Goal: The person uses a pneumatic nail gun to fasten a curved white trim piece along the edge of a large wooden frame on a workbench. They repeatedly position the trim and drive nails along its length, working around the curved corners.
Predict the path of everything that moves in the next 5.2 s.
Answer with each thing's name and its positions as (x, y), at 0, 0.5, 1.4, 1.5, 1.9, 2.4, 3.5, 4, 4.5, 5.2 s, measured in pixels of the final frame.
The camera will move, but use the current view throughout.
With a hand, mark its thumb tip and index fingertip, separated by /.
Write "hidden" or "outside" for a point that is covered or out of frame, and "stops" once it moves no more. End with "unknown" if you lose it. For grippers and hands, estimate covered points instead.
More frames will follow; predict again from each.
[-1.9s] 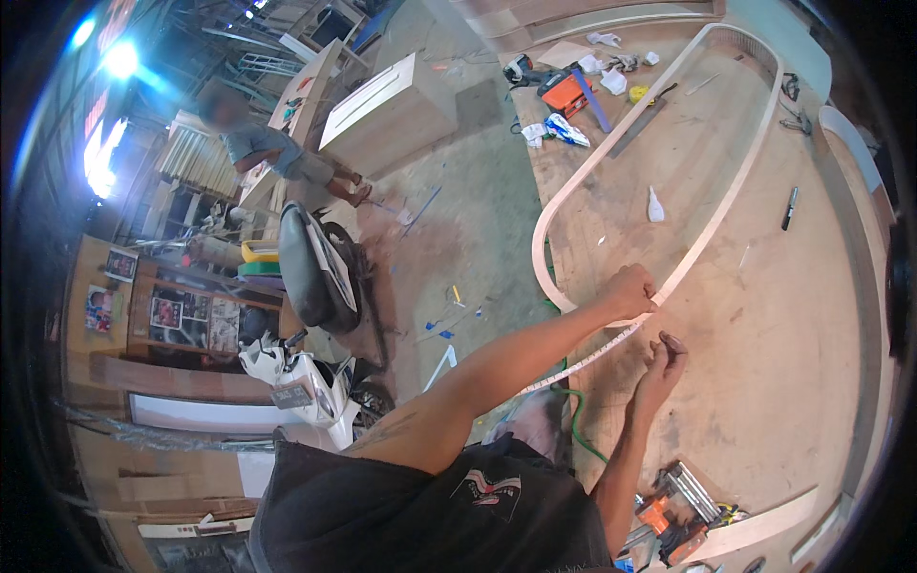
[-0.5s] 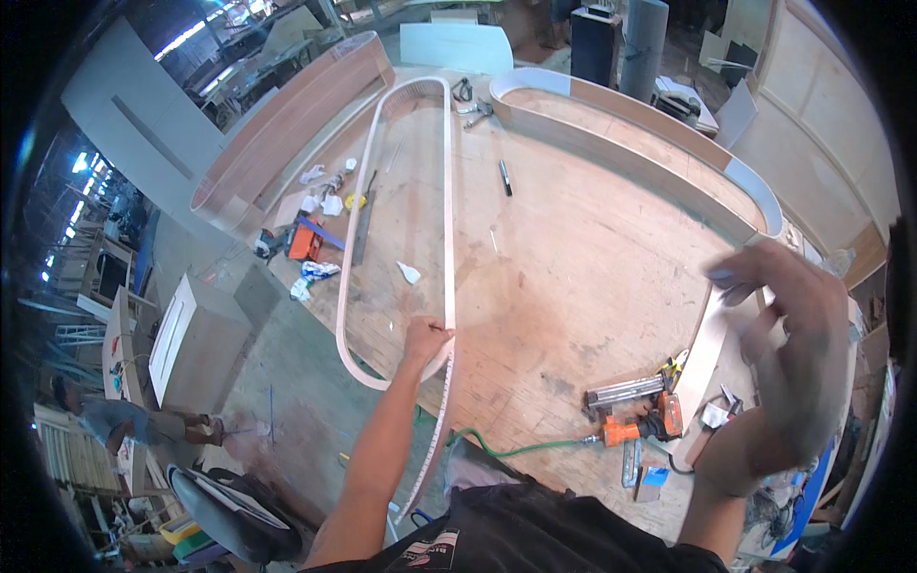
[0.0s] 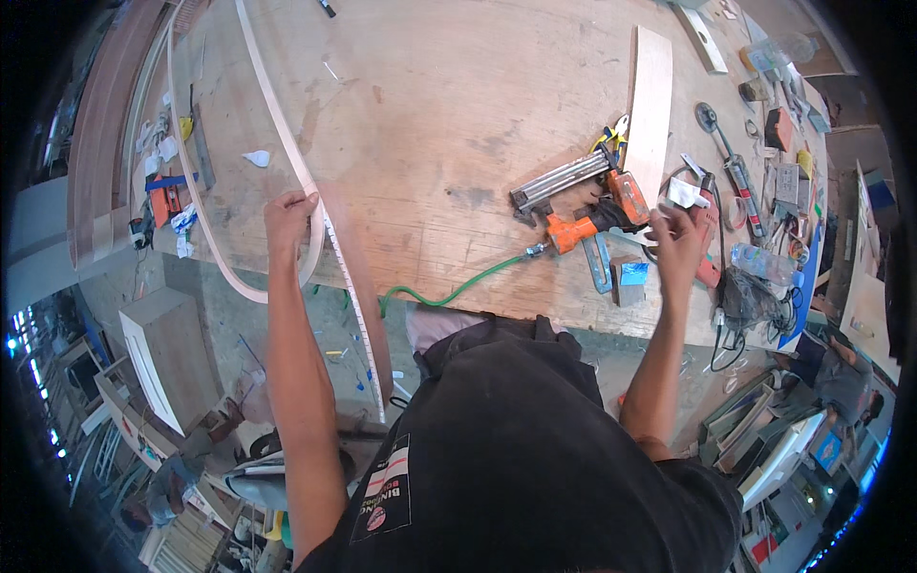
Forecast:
orange pneumatic nail gun: (595, 205) (592, 207) (557, 159) (534, 125) (313, 154) (296, 176) (303, 178) (301, 176) (301, 177) (474, 172)
oval wooden frame: (266, 86) (274, 108) (276, 100) (275, 95) (266, 87) (259, 90) (261, 92) (253, 90) (255, 89) (262, 83)
flexible kerfed trim strip: (358, 308) (365, 309) (374, 306) (377, 299) (377, 267) (384, 258) (386, 265) (385, 264) (386, 265) (370, 279)
green air hose: (447, 299) (447, 299) (437, 310) (430, 308) (427, 279) (414, 278) (422, 283) (420, 278) (423, 275) (467, 314)
left hand: (314, 192)/(312, 194) (320, 198)/(316, 197) (332, 195)/(324, 195) (337, 193)/(328, 193) (343, 185)/(333, 190) (342, 179)/(333, 184) (346, 183)/(336, 188) (341, 180)/(336, 186) (341, 180)/(336, 185) (336, 186)/(324, 179)
right hand: (654, 212)/(658, 209) (593, 212)/(603, 222) (581, 161)/(603, 132) (573, 126)/(583, 98) (342, 157)/(339, 111) (326, 175)/(318, 129) (334, 179)/(321, 128) (332, 180)/(316, 121) (331, 182)/(314, 128) (477, 158)/(483, 130)

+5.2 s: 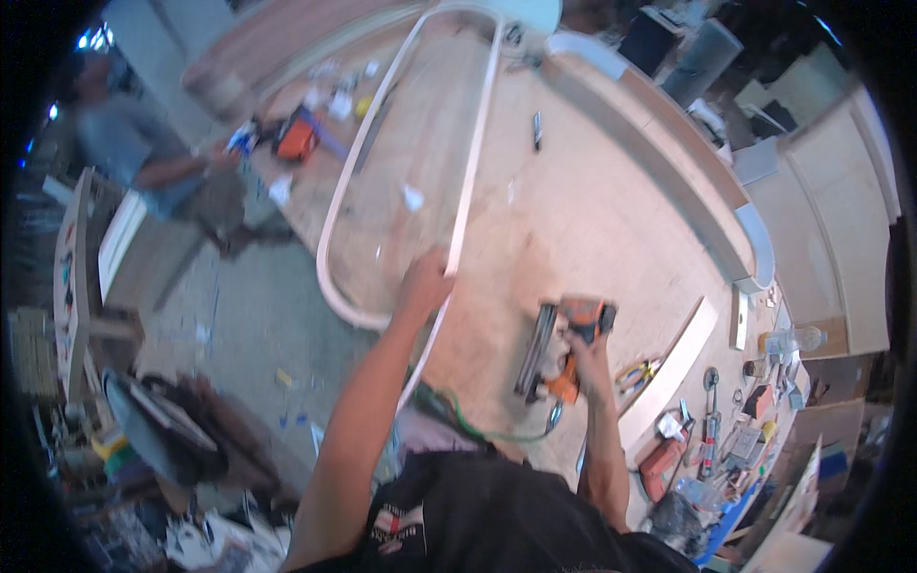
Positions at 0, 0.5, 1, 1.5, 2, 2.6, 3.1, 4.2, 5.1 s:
orange pneumatic nail gun: (570, 344) (566, 361) (558, 363) (558, 364) (558, 408) (484, 465) (451, 480) (590, 410) (555, 358)
oval wooden frame: (476, 155) (484, 126) (482, 125) (481, 126) (481, 125) (480, 138) (477, 144) (472, 171) (467, 182)
flexible kerfed trim strip: (423, 358) (427, 336) (431, 315) (412, 353) (411, 353) (415, 364) (410, 373) (400, 388) (405, 392)
green air hose: (480, 434) (469, 428) (465, 427) (465, 426) hidden hidden hidden (434, 417) (448, 438)
left hand: (456, 275)/(449, 261) (451, 265)/(443, 257) (449, 267)/(440, 248) (446, 276)/(437, 243) (449, 273)/(440, 241) (462, 269)/(450, 231) (455, 273)/(450, 239) (435, 309)/(424, 281) (449, 291)/(428, 293)
right hand: (568, 334)/(579, 318) (573, 357)/(577, 346) (568, 357)/(568, 349) (571, 357)/(573, 349) (567, 409)/(571, 403) (487, 470)/(508, 460) (453, 484)/(468, 477) (622, 403)/(610, 396) (560, 341)/(567, 334)

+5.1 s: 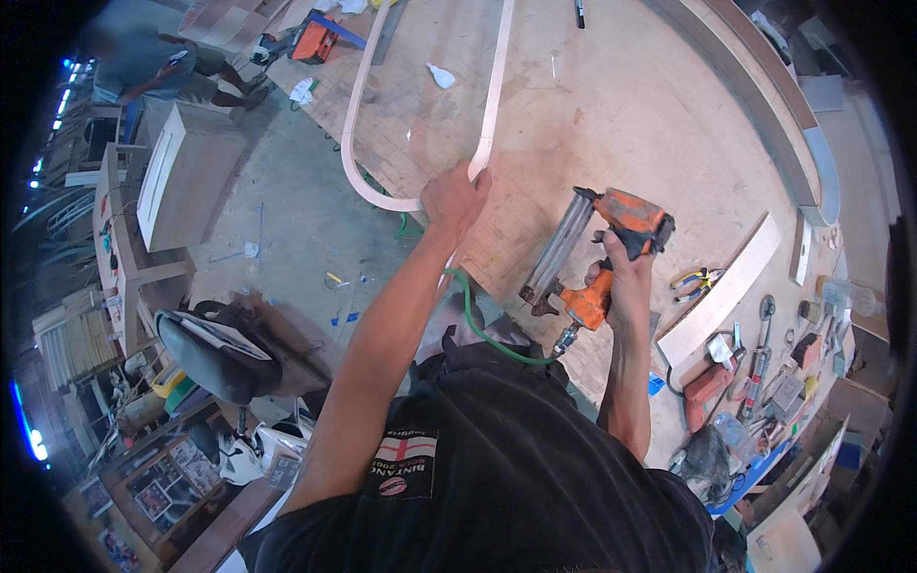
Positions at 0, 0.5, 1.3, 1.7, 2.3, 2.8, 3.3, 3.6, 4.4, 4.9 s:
orange pneumatic nail gun: (605, 251) (554, 175) (535, 146) (533, 147) (537, 147) (575, 157) (600, 170) (607, 176) (588, 169) (580, 169)
oval wooden frame: (500, 57) (506, 48) (504, 36) (503, 33) (507, 42) (511, 55) (509, 67) (509, 71) (511, 74) (515, 75)
flexible kerfed trim strip: (443, 284) (501, 169) (510, 163) (510, 163) (508, 167) (505, 168) (497, 173) (495, 175) (499, 175) (503, 174)
green air hose: (483, 335) (507, 308) (534, 267) (533, 269) (534, 268) (534, 279) (531, 284) stops
left hand: (489, 173)/(466, 176) (502, 186)/(481, 179) (508, 185)/(490, 176) (508, 185)/(489, 176) (507, 185)/(488, 174) (506, 189)/(485, 177) (497, 188)/(477, 181) (496, 187)/(476, 182) (499, 188)/(480, 184) (502, 188)/(485, 184)
right hand: (610, 232)/(618, 225) (534, 176)/(560, 143) (525, 158)/(539, 118) (524, 161)/(535, 117) (525, 163)/(539, 116) (563, 165)/(582, 125) (587, 172)/(611, 140) (594, 176)/(619, 144) (574, 174)/(597, 139) (567, 178)/(589, 140)

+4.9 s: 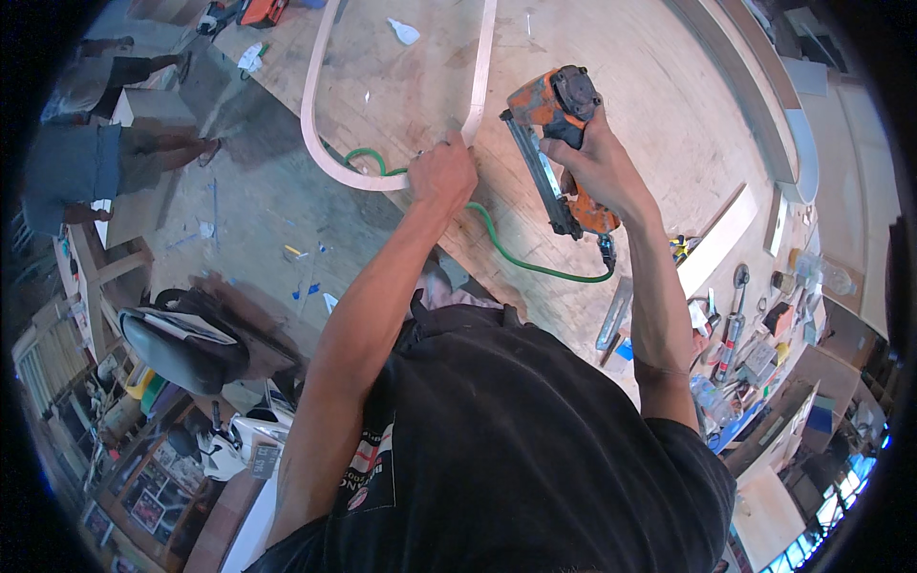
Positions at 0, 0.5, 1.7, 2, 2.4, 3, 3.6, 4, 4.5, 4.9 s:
orange pneumatic nail gun: (562, 135) (537, 129) (534, 134) (536, 135) (532, 138) (539, 140) (532, 144) (555, 157) (583, 218) (566, 221)
oval wooden frame: (487, 32) (494, 23) (492, 20) (492, 17) (493, 20) (494, 20) (494, 25) (493, 24) (481, 29) (473, 19)
flexible kerfed trim strip: (471, 136) (484, 130) (489, 132) (491, 129) (489, 131) (494, 130) (491, 131) (488, 134) (460, 134) (448, 128)
green air hose: (513, 261) (519, 257) (511, 259) (510, 259) (511, 259) (510, 261) (511, 262) (504, 269) (476, 287) (458, 281)
left hand: (470, 152)/(451, 147) (480, 150)/(467, 159) (483, 149)/(469, 145) (485, 149)/(471, 146) (486, 149)/(473, 142) (483, 150)/(471, 135) (483, 148)/(474, 139) (484, 152)/(466, 141) (462, 145)/(440, 145) (459, 130)/(427, 146)
right hand: (548, 145)/(571, 104) (524, 146)/(555, 81) (521, 144)/(543, 96) (523, 146)/(541, 96) (521, 153)/(537, 104) (526, 153)/(542, 104) (524, 157)/(535, 107) (540, 162)/(562, 122) (593, 202)/(604, 193) (583, 210)/(582, 200)

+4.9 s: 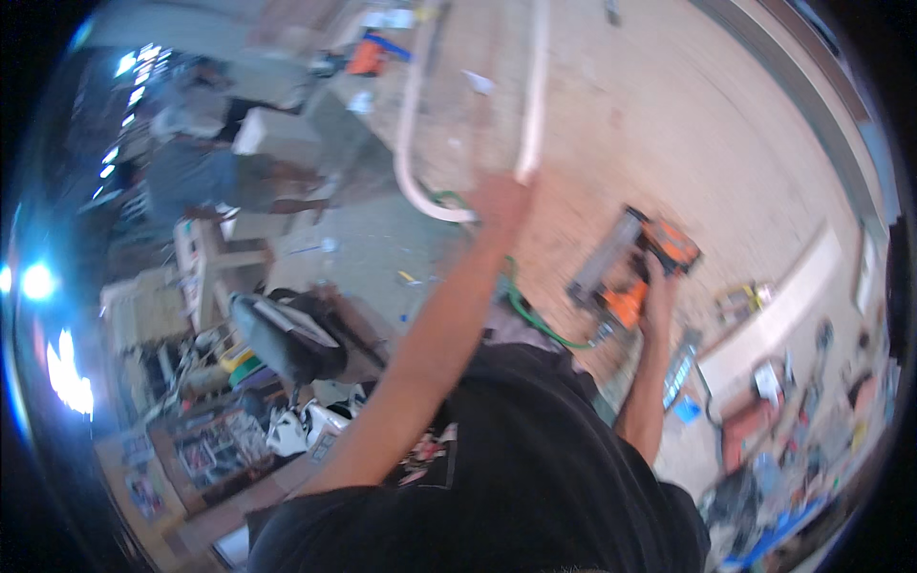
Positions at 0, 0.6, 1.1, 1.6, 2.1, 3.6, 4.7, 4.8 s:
orange pneumatic nail gun: (638, 266) (639, 264) (642, 265) (646, 272) (654, 280) (609, 307) (642, 265) (644, 256)
oval wooden frame: (539, 69) (544, 21) (550, 19) (549, 77) (548, 83) (551, 86) (562, 100) (562, 98)
flexible kerfed trim strip: (527, 172) (543, 142) (552, 143) (481, 285) (486, 286) (535, 203) (431, 294) (433, 293)
green air hose: (527, 315) (545, 319) (551, 317) (530, 300) (529, 306) (465, 334) (504, 332) (509, 331)
left hand: (535, 173)/(511, 189) (544, 151)/(532, 162) (555, 155)/(546, 167) (517, 206)/(489, 172) (499, 218)/(496, 200) (531, 216)/(515, 193) (540, 215)/(525, 206) (541, 215)/(526, 206)
right hand: (653, 255)/(656, 246) (654, 254)/(651, 249) (658, 257)/(655, 248) (661, 259)/(662, 246) (676, 263)/(673, 260) (621, 294)/(631, 286) (646, 238)/(662, 231) (646, 231)/(662, 225)

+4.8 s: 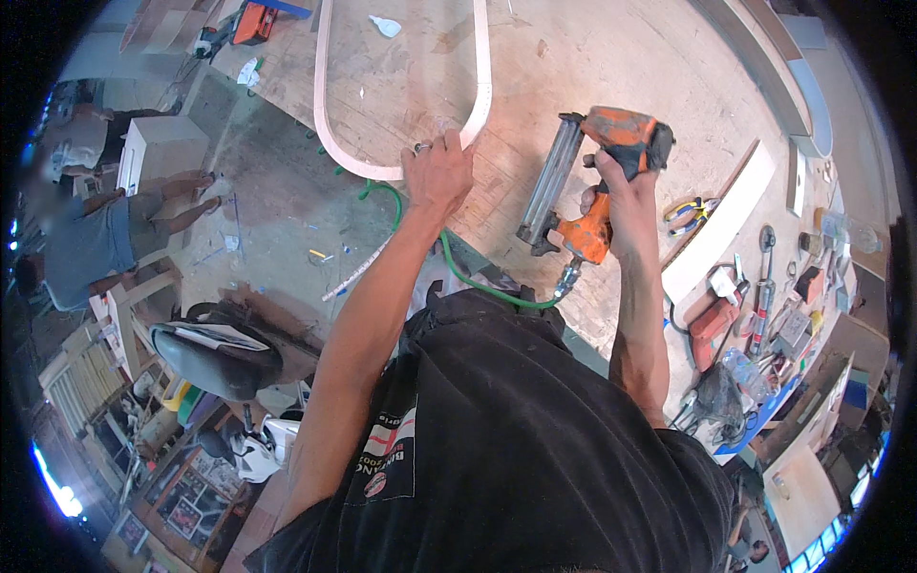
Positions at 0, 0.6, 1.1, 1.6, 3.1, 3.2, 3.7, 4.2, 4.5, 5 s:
orange pneumatic nail gun: (600, 178) (538, 125) (545, 123) (540, 132) (531, 134) (531, 133) (528, 141) (521, 142) (566, 159) (577, 212)
oval wooden frame: (481, 29) (483, 3) outside outside outside outside outside (478, 1) outside (475, 13)
flexible kerfed trim strip: (367, 262) (380, 300) (405, 263) (402, 262) (403, 265) (403, 264) (404, 265) (402, 265) (396, 257) (338, 298)
green air hose: (470, 282) (494, 277) (498, 275) (491, 278) (491, 278) (491, 278) (490, 280) (487, 282) (481, 282) (449, 276)
left hand: (469, 152)/(450, 145) (488, 140)/(473, 136) (490, 137)/(482, 132) (488, 137)/(480, 133) (490, 131)/(482, 133) (491, 133)/(483, 133) (493, 131)/(483, 129) (485, 135)/(482, 133) (490, 137)/(477, 134) (467, 145)/(446, 137)
right hand: (602, 152)/(612, 145) (512, 124)/(542, 89) (517, 119)/(549, 85) (511, 125)/(543, 91) (501, 132)/(536, 98) (503, 132)/(538, 98) (502, 140)/(535, 103) (498, 143)/(528, 109) (553, 140)/(580, 116) (594, 201)/(596, 190)

